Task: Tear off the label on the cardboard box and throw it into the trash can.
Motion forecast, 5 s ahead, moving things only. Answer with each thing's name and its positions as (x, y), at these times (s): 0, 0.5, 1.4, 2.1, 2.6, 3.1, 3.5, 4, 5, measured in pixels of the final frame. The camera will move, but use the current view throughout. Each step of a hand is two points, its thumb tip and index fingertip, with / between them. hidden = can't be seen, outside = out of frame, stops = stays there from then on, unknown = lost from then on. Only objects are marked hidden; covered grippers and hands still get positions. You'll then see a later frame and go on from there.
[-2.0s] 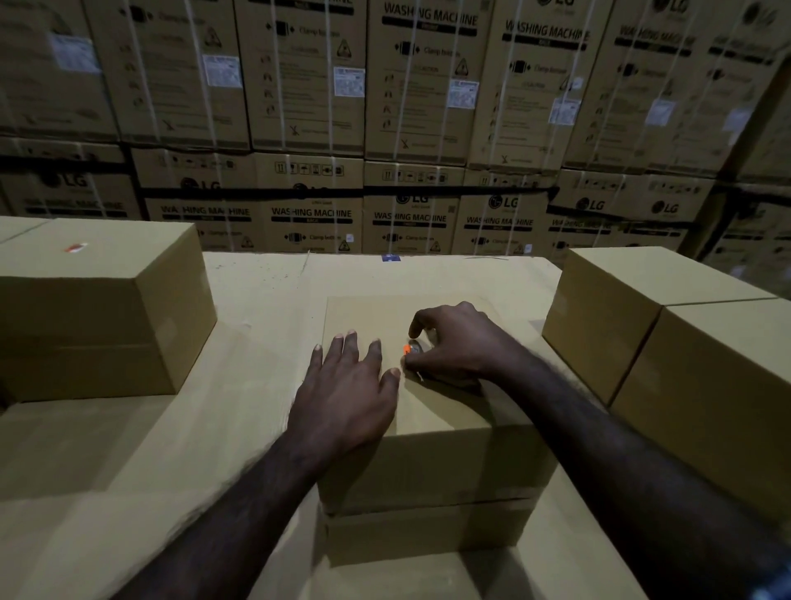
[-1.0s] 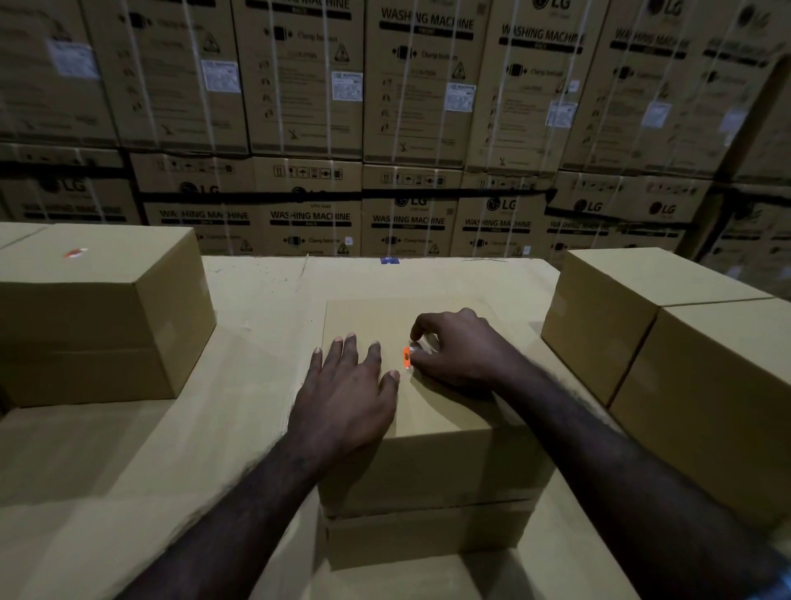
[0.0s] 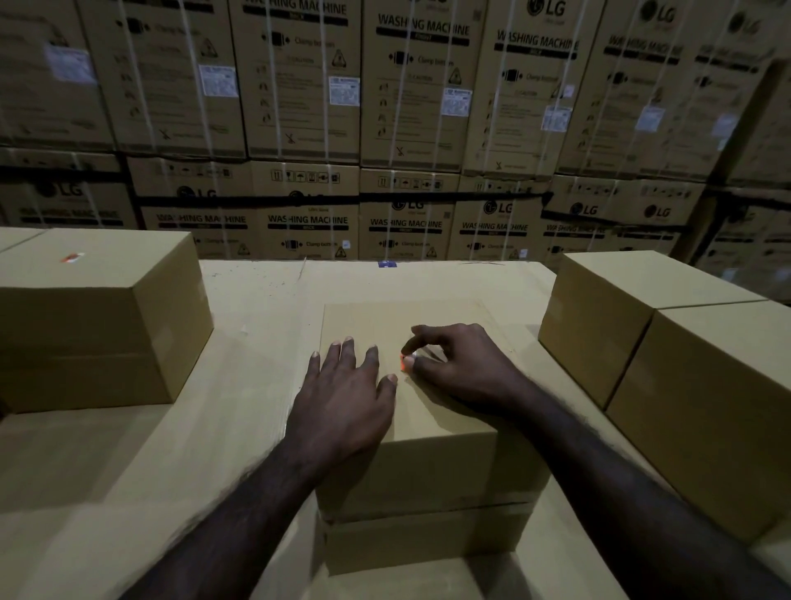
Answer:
small orange and white label: (408, 361) (408, 363) (436, 318) (418, 334) (414, 350) (427, 341) (429, 347) (430, 346) (497, 340)
left hand: (393, 372)/(375, 338) (392, 371)/(373, 337) (391, 372)/(375, 338) (393, 372)/(375, 337) (391, 372)/(374, 338) (389, 371)/(374, 337) (390, 370)/(375, 337) (389, 370)/(374, 337) (439, 375)/(406, 324)
right hand: (406, 357)/(400, 347) (401, 365)/(395, 356) (457, 309)/(450, 311) (432, 322)/(426, 326) (432, 332)/(429, 341) (445, 325)/(441, 333) (448, 330)/(445, 341) (449, 328)/(445, 338) (515, 325)/(513, 329)

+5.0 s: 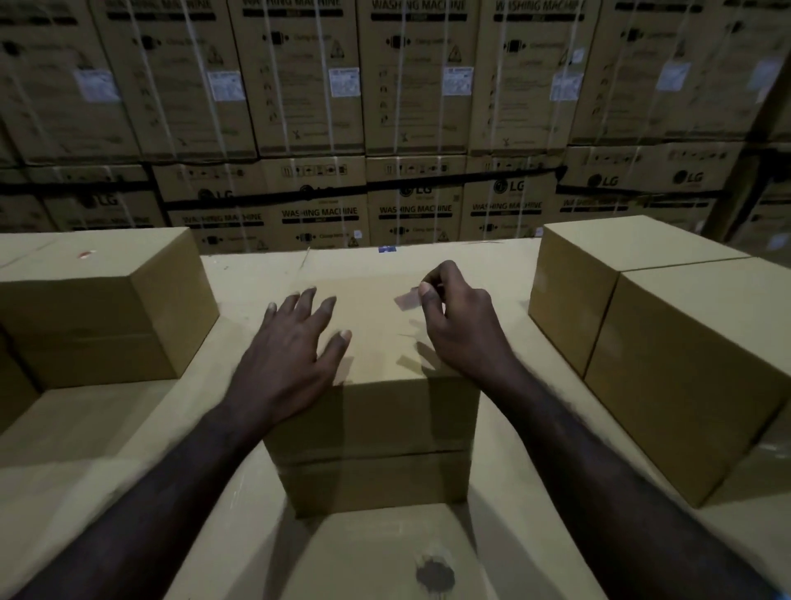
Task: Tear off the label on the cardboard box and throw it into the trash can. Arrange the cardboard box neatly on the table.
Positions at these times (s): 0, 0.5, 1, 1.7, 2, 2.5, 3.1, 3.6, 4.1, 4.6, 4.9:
small orange and white label: (409, 298) (516, 365) outside outside outside outside outside outside outside outside hidden
left hand: (347, 329)/(334, 289) (453, 433)/(435, 347) outside outside outside outside outside outside outside outside outside
right hand: (423, 283)/(426, 288) (552, 382)/(551, 384) outside outside outside outside outside outside outside outside outside

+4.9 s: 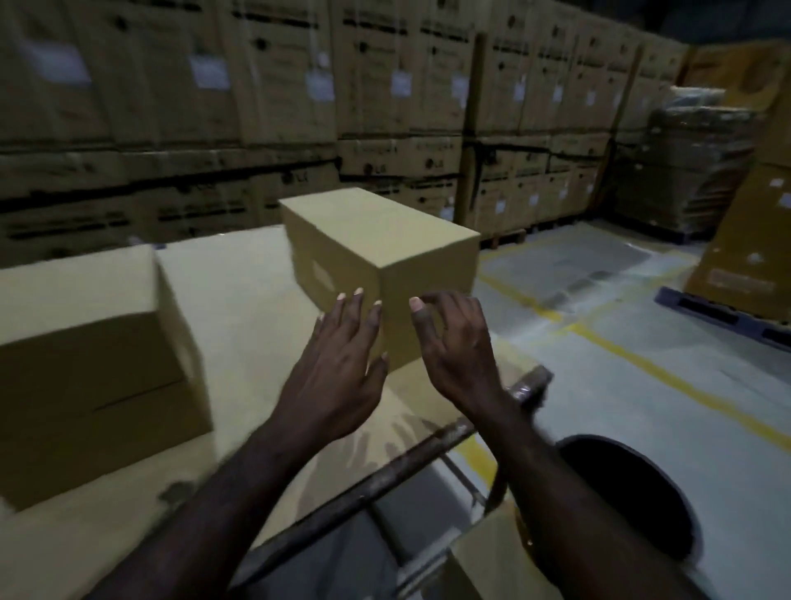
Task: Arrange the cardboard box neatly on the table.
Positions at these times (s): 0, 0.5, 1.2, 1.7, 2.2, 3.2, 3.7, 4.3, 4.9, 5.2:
plain cardboard box: (93, 371) (93, 371) (93, 371) (108, 351) (218, 295) (251, 287) (254, 288) (258, 290) (272, 280) (272, 280)
left hand: (388, 345)/(378, 293) outside outside outside (125, 238)/(104, 229) (213, 230)/(189, 225) (219, 228)/(194, 224) (223, 226)/(199, 222) (202, 207)/(181, 189) (71, 204)/(41, 175)
right hand: (419, 300)/(418, 305) (43, 303)/(85, 304) (85, 293)/(119, 279) (89, 270)/(124, 260) (210, 219)/(229, 214) (265, 210)/(276, 228) (267, 211)/(280, 223) (267, 214)/(282, 220) (227, 189)/(245, 194) (98, 168)/(131, 175)

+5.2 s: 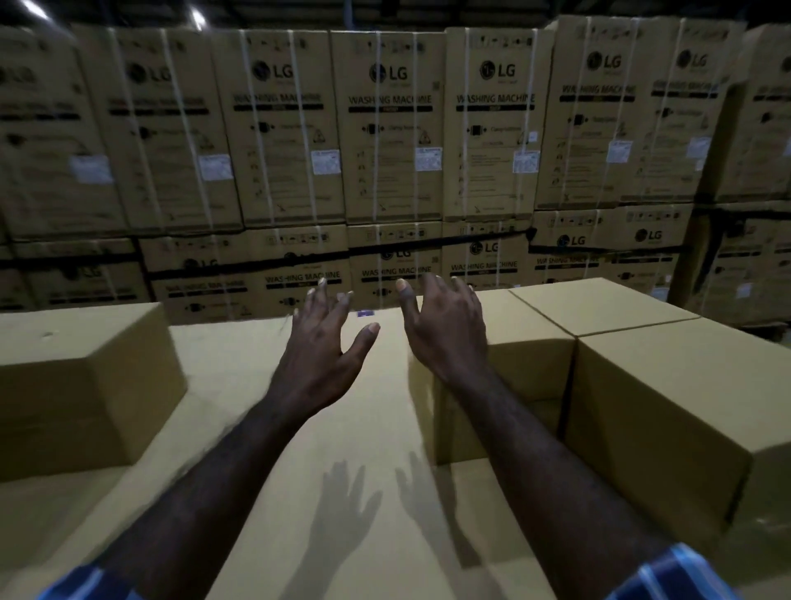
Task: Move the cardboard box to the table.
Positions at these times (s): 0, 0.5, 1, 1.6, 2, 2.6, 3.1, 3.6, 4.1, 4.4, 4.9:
plain cardboard box: (80, 384) (80, 384) (80, 384) (80, 384) (64, 384) (88, 376) (94, 375) (114, 350) (221, 458) (291, 520) (276, 539)
small orange and white label: (48, 335) (48, 335) (48, 335) (48, 335) (48, 335) (68, 322) (82, 315) (78, 272) (191, 348) (262, 404) (255, 448)
left hand: (374, 322)/(350, 285) outside outside outside outside outside (2, 324)/outside outside (108, 366)/(112, 351) (186, 433)/(178, 410) (175, 526)/(168, 478)
right hand: (405, 284)/(421, 284) outside/(22, 352) outside outside/(3, 351) (17, 354)/(60, 350) (74, 343)/(110, 332) (98, 337)/(128, 330) (96, 285)/(137, 281) (228, 357)/(270, 352) (313, 418)/(345, 405) (309, 494)/(347, 459)

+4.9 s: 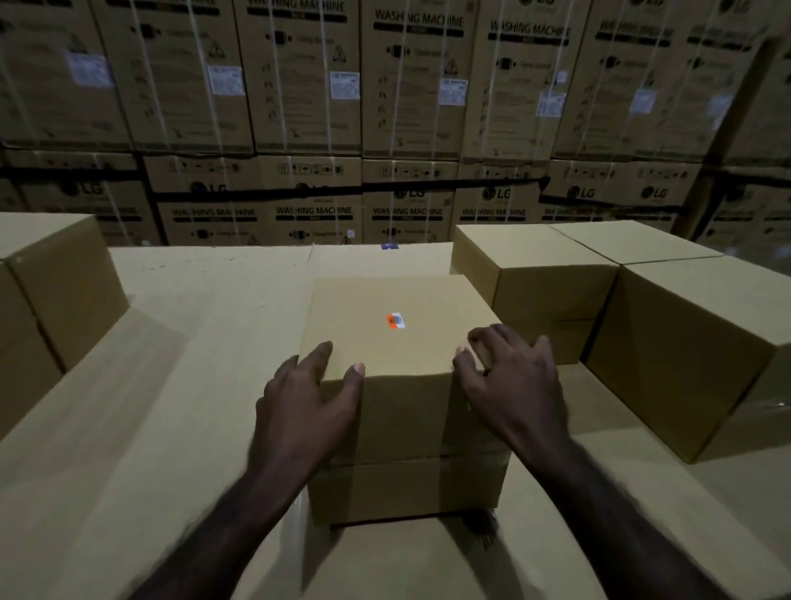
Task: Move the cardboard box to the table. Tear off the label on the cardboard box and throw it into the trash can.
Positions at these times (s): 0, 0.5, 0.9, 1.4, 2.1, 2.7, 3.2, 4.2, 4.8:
left hand: (358, 366)/(328, 339) (370, 357)/(344, 326) (372, 343)/(352, 314) stops
right hand: (460, 349)/(470, 334) (437, 346)/(448, 333) (403, 315)/(386, 305) (402, 325)/(376, 316) (400, 318)/(379, 313) (393, 320)/(376, 314) (401, 313)/(375, 304) (404, 294)/(398, 302) (401, 309)/(398, 317)

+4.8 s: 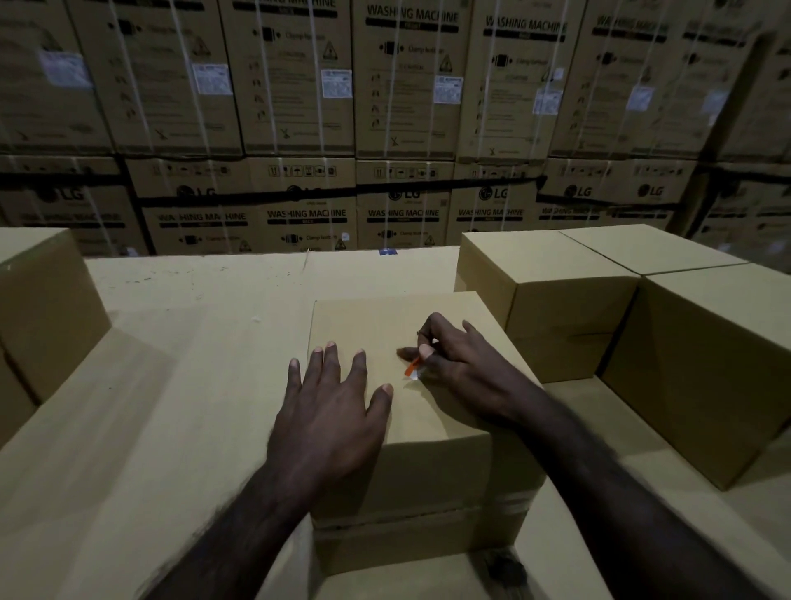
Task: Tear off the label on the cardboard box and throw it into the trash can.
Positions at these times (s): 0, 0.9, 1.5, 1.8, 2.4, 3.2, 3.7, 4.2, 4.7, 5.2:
small orange and white label: (414, 367) (416, 365) (425, 363) (427, 364) (471, 349) outside outside outside outside outside
left hand: (389, 381)/(362, 340) (388, 381)/(361, 339) (387, 380)/(362, 340) (384, 378)/(363, 339) (410, 380)/(383, 334) outside outside outside outside outside
right hand: (420, 343)/(417, 351) (421, 335)/(418, 343) (432, 332)/(427, 337) (433, 331)/(428, 336) (483, 329)/(479, 327) outside outside outside outside outside

